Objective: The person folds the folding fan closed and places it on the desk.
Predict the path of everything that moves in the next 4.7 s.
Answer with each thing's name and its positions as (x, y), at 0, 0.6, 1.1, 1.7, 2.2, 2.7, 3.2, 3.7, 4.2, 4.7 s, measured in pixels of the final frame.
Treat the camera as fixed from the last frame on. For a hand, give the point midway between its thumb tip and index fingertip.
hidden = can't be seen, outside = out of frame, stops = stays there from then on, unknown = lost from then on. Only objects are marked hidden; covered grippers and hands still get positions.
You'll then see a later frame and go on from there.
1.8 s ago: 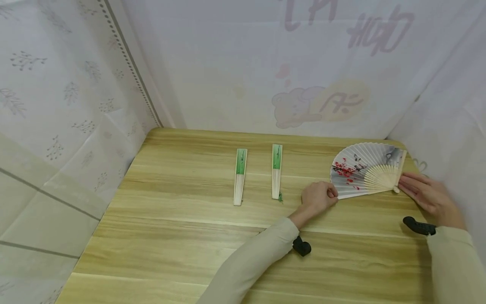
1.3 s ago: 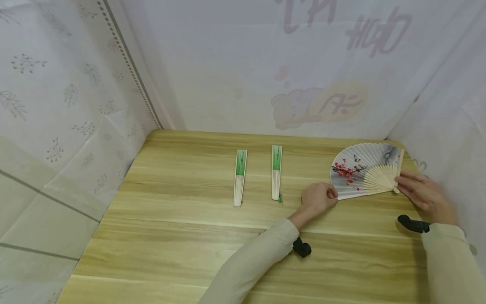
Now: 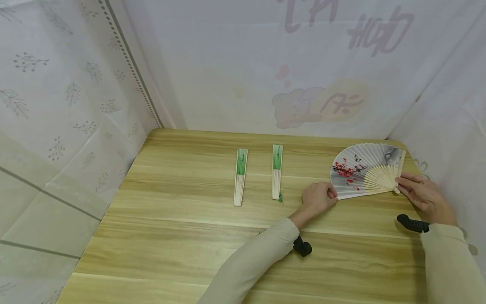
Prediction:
white folding fan with red blossoms: (368, 171) (368, 171) (368, 171) (368, 169) (367, 166) (362, 153) (351, 141) (333, 135) (305, 135) (279, 137)
left hand: (331, 199) (329, 199) (329, 199) (329, 197) (326, 194) (314, 179) (292, 166) (269, 159) (242, 155) (214, 146)
right hand: (399, 178) (399, 179) (399, 179) (399, 179) (397, 175) (392, 166) (374, 158) (351, 154) (320, 157) (291, 160)

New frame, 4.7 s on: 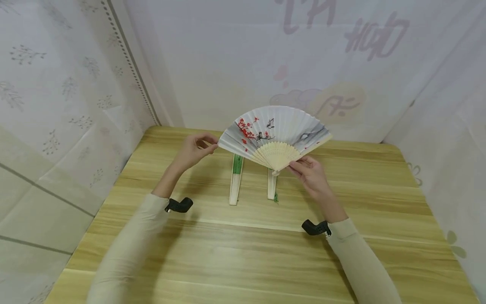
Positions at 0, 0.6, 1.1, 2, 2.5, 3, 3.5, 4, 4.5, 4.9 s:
white folding fan with red blossoms: (276, 137) (269, 137) (278, 141) (276, 142) (277, 142) (276, 144) (275, 146) (276, 148) stops
left hand: (211, 145) (206, 142) (217, 142) (216, 143) (219, 139) (221, 139) (224, 136) (228, 134) (232, 134) (232, 133)

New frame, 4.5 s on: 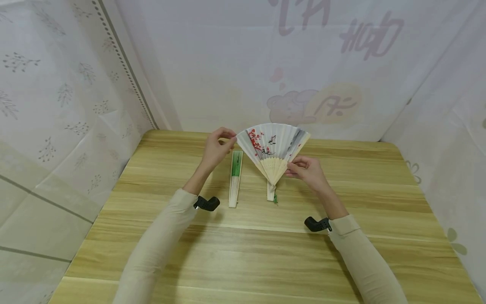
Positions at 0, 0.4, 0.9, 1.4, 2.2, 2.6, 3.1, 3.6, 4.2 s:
white folding fan with red blossoms: (273, 151) (273, 152) (271, 153) (270, 154) (268, 156) (268, 156) (269, 158) (267, 161) (267, 163)
left hand: (229, 136) (230, 136) (233, 133) (240, 131) (251, 128) (251, 127) (252, 128) (254, 130) (254, 135)
right hand: (283, 166) (281, 165) (278, 166) (274, 165) (267, 164) (268, 165) (265, 166) stops

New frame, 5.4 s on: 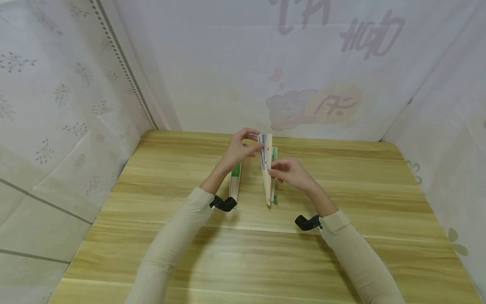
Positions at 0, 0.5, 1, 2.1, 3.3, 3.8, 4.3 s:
white folding fan with red blossoms: (267, 165) (266, 165) (265, 163) (273, 165) (296, 177) (297, 180) (298, 181)
left hand: (255, 139) (254, 140) (253, 138) (265, 163) (288, 175) (290, 179) (290, 180)
right hand: (263, 171) (263, 171) (261, 169) (269, 166) (292, 177) (294, 180) (295, 181)

